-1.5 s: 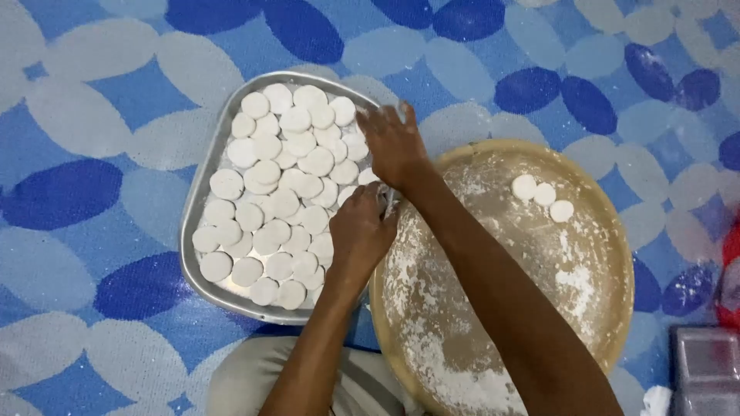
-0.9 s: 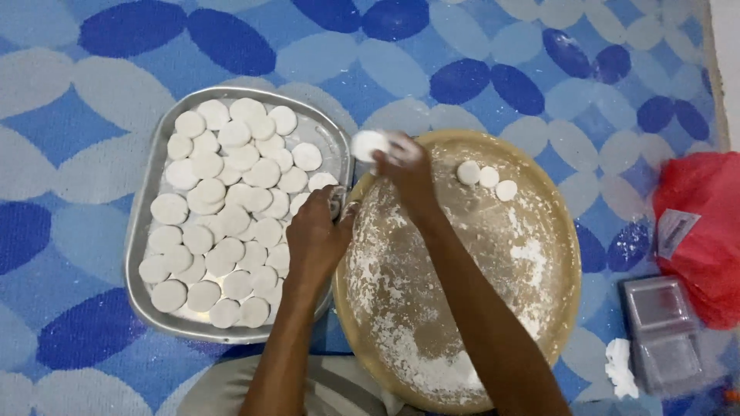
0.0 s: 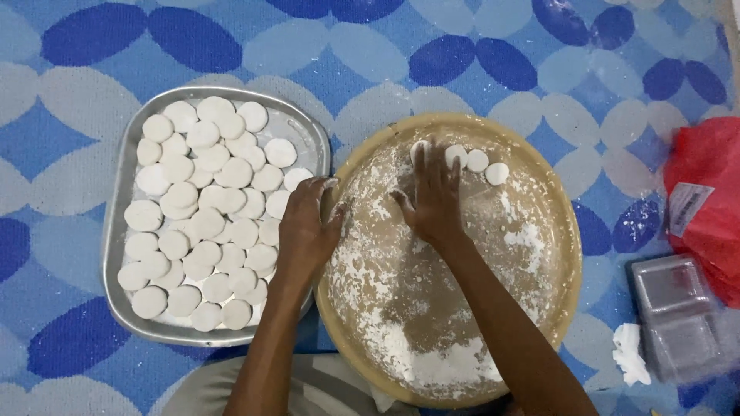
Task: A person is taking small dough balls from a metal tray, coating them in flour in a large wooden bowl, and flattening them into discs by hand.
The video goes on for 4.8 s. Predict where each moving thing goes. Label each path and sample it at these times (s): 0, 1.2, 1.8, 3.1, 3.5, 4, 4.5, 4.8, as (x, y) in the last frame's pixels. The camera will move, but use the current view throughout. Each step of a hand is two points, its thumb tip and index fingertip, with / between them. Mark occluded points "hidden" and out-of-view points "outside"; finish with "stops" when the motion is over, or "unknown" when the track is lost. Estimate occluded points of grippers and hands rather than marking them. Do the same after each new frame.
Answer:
white dough disc: (280, 153) (289, 152) (417, 161) (404, 160) stops
white dough disc: hidden hidden hidden hidden (256, 156) (477, 197) hidden hidden
left hand: (344, 211)/(330, 181) (303, 199)/(282, 177) (321, 193)/(314, 173) (228, 182)/(226, 175) (237, 172)/(235, 165) (339, 189)/(341, 177) (333, 196)/(337, 185) (336, 201)/(339, 189)
right hand: (390, 190)/(420, 144) (294, 163)/(293, 127) (420, 162)/(434, 157) (264, 161)/(261, 136) (262, 164)/(260, 145) (491, 200)/(484, 202) (492, 198)/(517, 176) (475, 207)/(513, 177)

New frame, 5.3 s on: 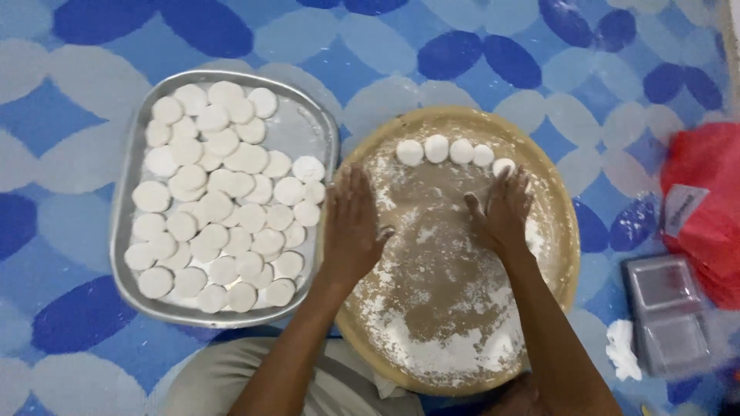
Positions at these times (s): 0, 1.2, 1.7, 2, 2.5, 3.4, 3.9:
white dough disc: (261, 102) (291, 124) (492, 197) (531, 215) (507, 207) stops
left hand: (388, 232)/(364, 176) (368, 219)/(348, 173) (386, 211)/(338, 158) (387, 223)/(355, 168) (387, 217)/(354, 169) (376, 244)/(378, 192) (379, 245)/(381, 216)
right hand: (465, 195)/(507, 165) (289, 131)/(291, 102) (496, 198)/(498, 201) (533, 218)/(545, 215) (464, 234)/(515, 209) (301, 175)/(306, 147) (314, 170)/(309, 144)

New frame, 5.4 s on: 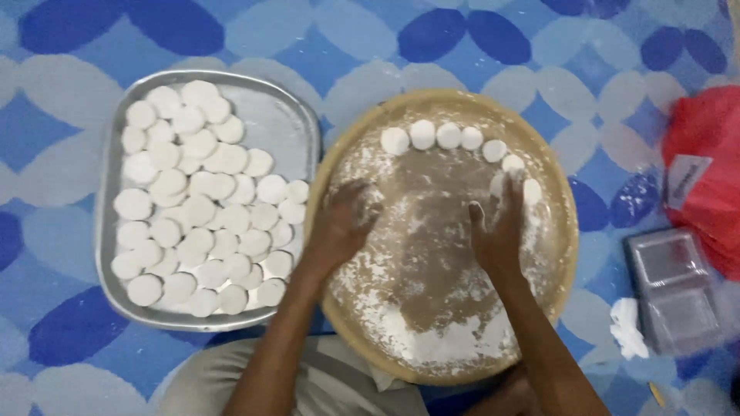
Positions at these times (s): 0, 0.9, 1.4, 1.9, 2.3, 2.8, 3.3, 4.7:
white dough disc: (298, 191) (346, 169) (401, 171) (450, 172) (484, 173) stops
white dough disc: (272, 190) (272, 190) (272, 190) (272, 190) (272, 190) (272, 190) (274, 179) (459, 163)
left hand: (373, 216)/(365, 186) (387, 230)/(374, 195) (392, 226)/(391, 185) (385, 212)/(381, 184) (380, 213)/(372, 183) (369, 224)/(355, 188) (364, 226)/(352, 191) (369, 212)/(358, 164)
right hand: (469, 205)/(507, 177) (340, 173)/(356, 161) (476, 184)/(490, 169) (434, 193)/(470, 163) (433, 199)/(486, 168) (267, 192)/(285, 156) (276, 186)/(276, 155) (415, 202)/(457, 162)

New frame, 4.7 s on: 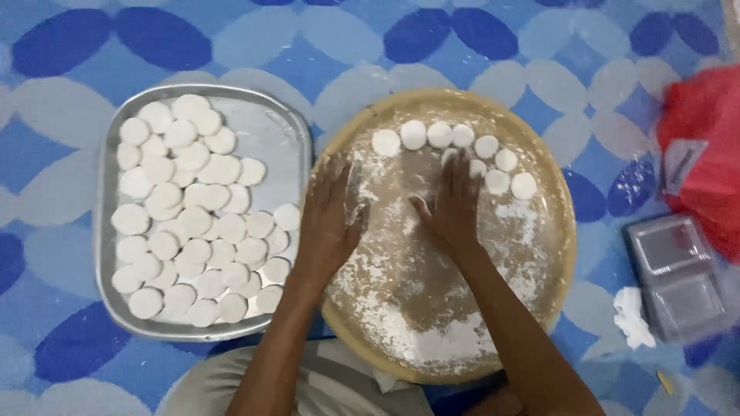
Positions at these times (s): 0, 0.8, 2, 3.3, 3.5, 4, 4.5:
white dough disc: hidden (221, 165) (433, 163) (417, 159) stops
white dough disc: (251, 171) (251, 171) (251, 171) (251, 171) (251, 171) (242, 171) (248, 156)
left hand: (362, 210)/(349, 164) (366, 220)/(337, 166) (353, 218)/(339, 179) (351, 217)/(334, 180) (350, 218)/(333, 180) (327, 226)/(312, 181) (337, 238)/(319, 185)
right hand: (410, 198)/(449, 156) (216, 175)/(225, 147) (392, 195)/(418, 158) (379, 203)/(406, 159) (375, 179)/(404, 136) (244, 186)/(237, 157) (238, 167)/(241, 142)

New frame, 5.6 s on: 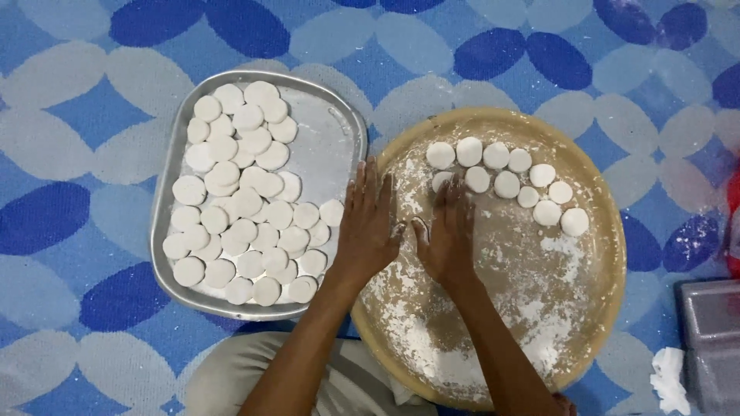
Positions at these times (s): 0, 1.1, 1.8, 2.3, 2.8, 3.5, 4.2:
white dough disc: (268, 184) (249, 168) (399, 153) hidden hidden (401, 177) (401, 177)
white dough disc: (332, 213) (332, 213) (332, 213) (332, 213) (332, 213) (332, 213) (327, 197)
left hand: (402, 225)/(389, 178) (422, 255)/(411, 205) (406, 238)/(411, 211) (385, 212)/(392, 184) (381, 224)/(392, 189) (307, 205)/(296, 173) (329, 188)/(319, 173)
right hand: (413, 223)/(441, 187) (250, 200)/(243, 176) (401, 180)/(399, 162) (394, 212)/(399, 174) (394, 222)/(399, 162) (464, 266)/(482, 240) (461, 261)/(472, 246)

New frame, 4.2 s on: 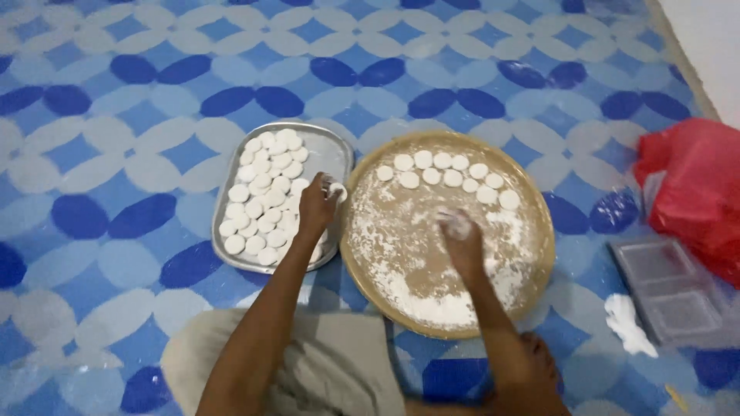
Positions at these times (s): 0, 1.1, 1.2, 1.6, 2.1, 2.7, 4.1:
white dough disc: (336, 192) (390, 198) stops
white dough disc: (301, 188) (301, 188) (301, 188) (301, 188) (301, 188) (301, 188) (435, 240)
left hand: (339, 193)/(332, 183) (356, 201)/(360, 192) (356, 202)/(360, 191) (354, 217)/(358, 201) (310, 207)/(301, 185) (296, 208)/(284, 184) (412, 243)/(415, 235)
right hand: (435, 227)/(443, 219) (388, 211)/(398, 188) (389, 212)/(389, 191) (395, 205)/(394, 182) (399, 224)/(402, 203) (447, 260)/(450, 251) (445, 240)/(445, 245)

